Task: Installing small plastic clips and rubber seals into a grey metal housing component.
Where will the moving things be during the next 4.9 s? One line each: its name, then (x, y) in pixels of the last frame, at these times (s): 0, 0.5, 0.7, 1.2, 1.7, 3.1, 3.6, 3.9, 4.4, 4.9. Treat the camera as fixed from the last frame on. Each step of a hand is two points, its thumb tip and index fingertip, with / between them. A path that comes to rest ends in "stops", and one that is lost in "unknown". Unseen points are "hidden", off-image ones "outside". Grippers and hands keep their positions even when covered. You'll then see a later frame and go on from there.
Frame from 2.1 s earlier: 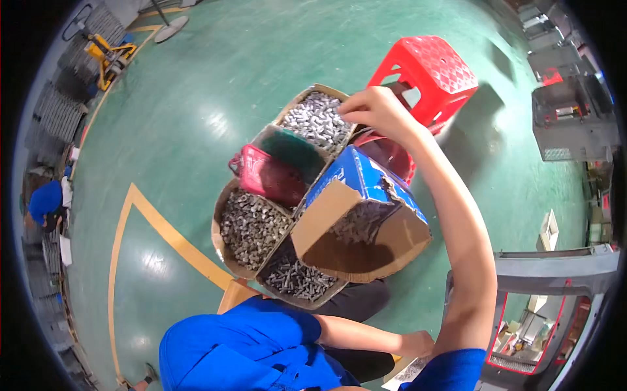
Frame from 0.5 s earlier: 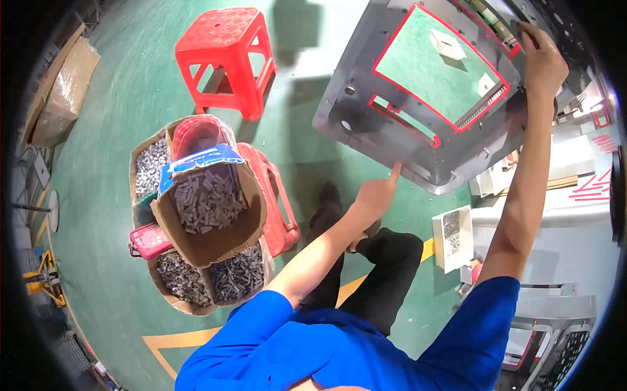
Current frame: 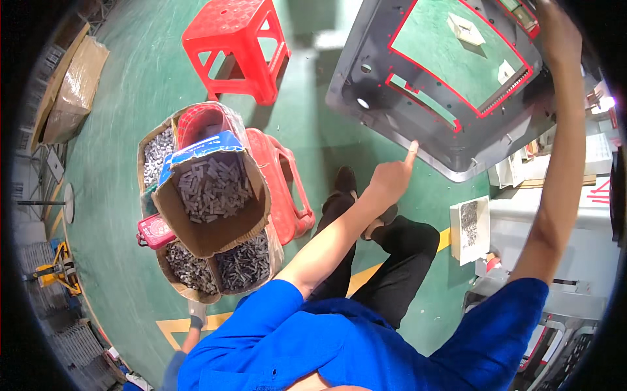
grey housing with red-edged openings: (451, 78) (462, 82) (464, 76) (451, 52) outside outside outside outside outside outside
left hand: (395, 177)/(411, 141) (409, 168)/(425, 135) (412, 158)/(424, 130) (409, 113)/(415, 91) (444, 50)/(437, 45) outside outside outside outside outside

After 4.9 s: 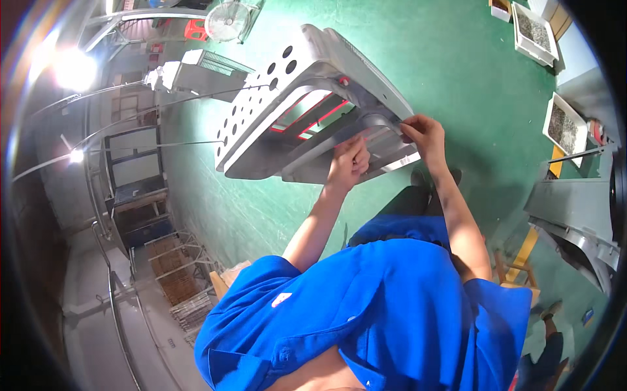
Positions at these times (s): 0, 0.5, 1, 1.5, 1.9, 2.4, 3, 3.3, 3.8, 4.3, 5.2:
grey housing with red-edged openings: (309, 112) (317, 109) (321, 111) (313, 131) stops
grey housing with red-edged openings: (573, 225) (573, 225) (573, 225) (573, 225) (573, 225) (573, 225) (573, 225) (573, 225) (573, 225) (544, 165) (528, 148)
handful of small grey plugs: hidden hidden (347, 170) (352, 200) (355, 221) (357, 242) (386, 238) (420, 211) (466, 205) (470, 216) (478, 238)
small grey plug: hidden hidden hidden hidden hidden (382, 260) (426, 267) (447, 256) (464, 255) (480, 254) (547, 257)
left hand: (358, 136)/(362, 148) (352, 136)/(350, 160) (354, 151)/(373, 155) (364, 182)/(368, 195) (369, 212)/(370, 224) (371, 242)/(376, 244) (403, 237)/(408, 240) (437, 209)/(442, 211) (482, 206)/(481, 208) (478, 200)/(463, 202) (492, 234)/(495, 233)
right hand: (405, 126)/(405, 128) (407, 134)/(409, 133) (384, 158)/(388, 153) (357, 208)/(359, 205) (361, 232)/(362, 233) (384, 263)/(386, 263) (426, 271)/(428, 269) (447, 260)/(449, 260) (462, 259)/(464, 257) (478, 259)/(480, 257) (545, 259)/(547, 258)

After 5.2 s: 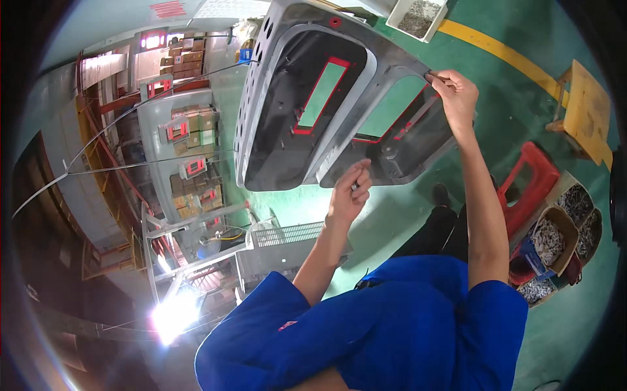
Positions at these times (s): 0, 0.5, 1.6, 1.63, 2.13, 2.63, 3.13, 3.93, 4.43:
grey housing with red-edged openings: (343, 103) (348, 131) (297, 185) (294, 187) (282, 204) (279, 199) (304, 196) (296, 215) (303, 206)
handful of small grey plugs: (355, 186) (352, 186) (363, 214) (363, 213) (363, 231) (368, 253) (363, 264) (351, 264) (351, 260)
left hand: (357, 169)/(366, 163) (358, 163)/(372, 153) (362, 193)/(372, 179) (361, 194)/(372, 180) (362, 212)/(371, 203) (371, 243)/(375, 235) (367, 256)/(370, 249) (352, 253)/(356, 247) (349, 250)/(355, 245)
right hand: (432, 78)/(432, 74) (380, 150)/(381, 144) (287, 80)/(291, 76) (287, 81)/(290, 76) (280, 94)/(283, 92) (287, 99)/(290, 94) (300, 104)/(301, 95) (306, 111)/(307, 102) (312, 132)/(312, 125)

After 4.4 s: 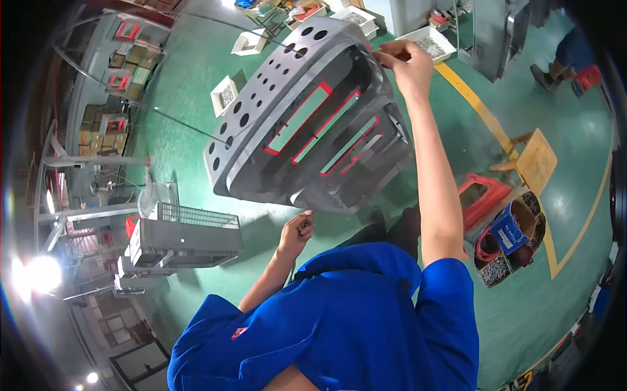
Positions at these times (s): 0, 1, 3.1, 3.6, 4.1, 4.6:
grey housing with red-edged openings: (313, 122) (284, 137) (288, 159) (296, 125) (314, 119) (319, 136)
handful of small grey plugs: (302, 229) (302, 227) (375, 205) (340, 258) hidden hidden
left hand: (304, 215)/(310, 211) (298, 222)/(292, 208) (364, 197)/(365, 199) (330, 254)/(333, 248) (331, 232)/(332, 225) (336, 185)/(323, 177)
right hand: (379, 53)/(383, 48) (338, 66)/(343, 64) (349, 217)/(345, 216) (298, 175)/(296, 171) (305, 167)/(306, 164) (316, 167)/(317, 168)

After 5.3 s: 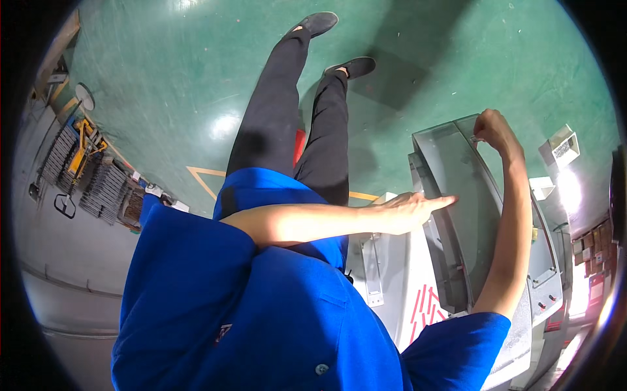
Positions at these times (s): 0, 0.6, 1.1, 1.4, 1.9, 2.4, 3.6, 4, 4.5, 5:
grey housing with red-edged openings: (480, 230) (483, 227) (483, 228) (482, 228) (486, 226) (495, 223) (507, 219) (509, 217) (509, 218) (516, 220)
left hand: (425, 212)/(453, 194) (425, 209)/(453, 192) (425, 212)/(453, 194) (426, 214)/(453, 195) (424, 211)/(453, 195) (427, 211)/(457, 188) (436, 210)/(465, 190) (438, 210)/(467, 188) (432, 212)/(466, 190) (441, 211)/(469, 191)
right hand: (482, 134)/(479, 131) (481, 126)/(477, 125) (477, 131)/(483, 128) (478, 132)/(484, 135) (480, 130)/(481, 128) (479, 126)/(479, 127) (483, 110)/(481, 107) (487, 112)/(488, 109) (487, 109)/(487, 106) (481, 103)/(482, 100)

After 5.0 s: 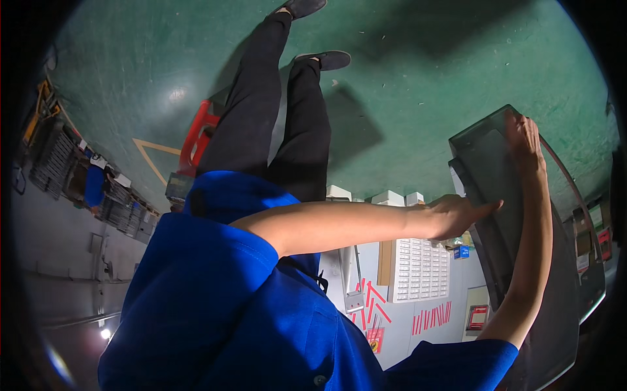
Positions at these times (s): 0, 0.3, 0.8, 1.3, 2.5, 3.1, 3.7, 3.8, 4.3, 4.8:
grey housing with red-edged openings: (527, 235) (531, 239) (463, 354) stops
grey housing with red-edged openings: hidden hidden hidden (326, 279) (326, 279) (332, 279) (344, 274) (345, 275) (356, 278) (368, 283)
handful of small grey plugs: hidden hidden hidden hidden hidden (340, 301) (351, 300) (349, 301) (351, 306) (360, 305)
small grey plug: hidden hidden hidden hidden (326, 335) (343, 331) (354, 324) (351, 323) hidden hidden
left hand: (467, 220)/(497, 203) (466, 217)/(494, 201) (340, 171)/(348, 175) (280, 228)/(270, 230) (332, 312)/(339, 305) (339, 309)/(350, 303) (347, 303)/(349, 300) (345, 304)/(346, 300) (348, 306)/(347, 302) (353, 306)/(357, 298)
right hand: (512, 123)/(513, 120) (520, 119)/(521, 115) (411, 90)/(426, 87) (282, 245)/(288, 233) (322, 331)/(320, 335) (342, 327)/(340, 332) (353, 321)/(349, 322) (351, 319)/(347, 321) (344, 320)/(341, 320) (338, 305)/(339, 307)

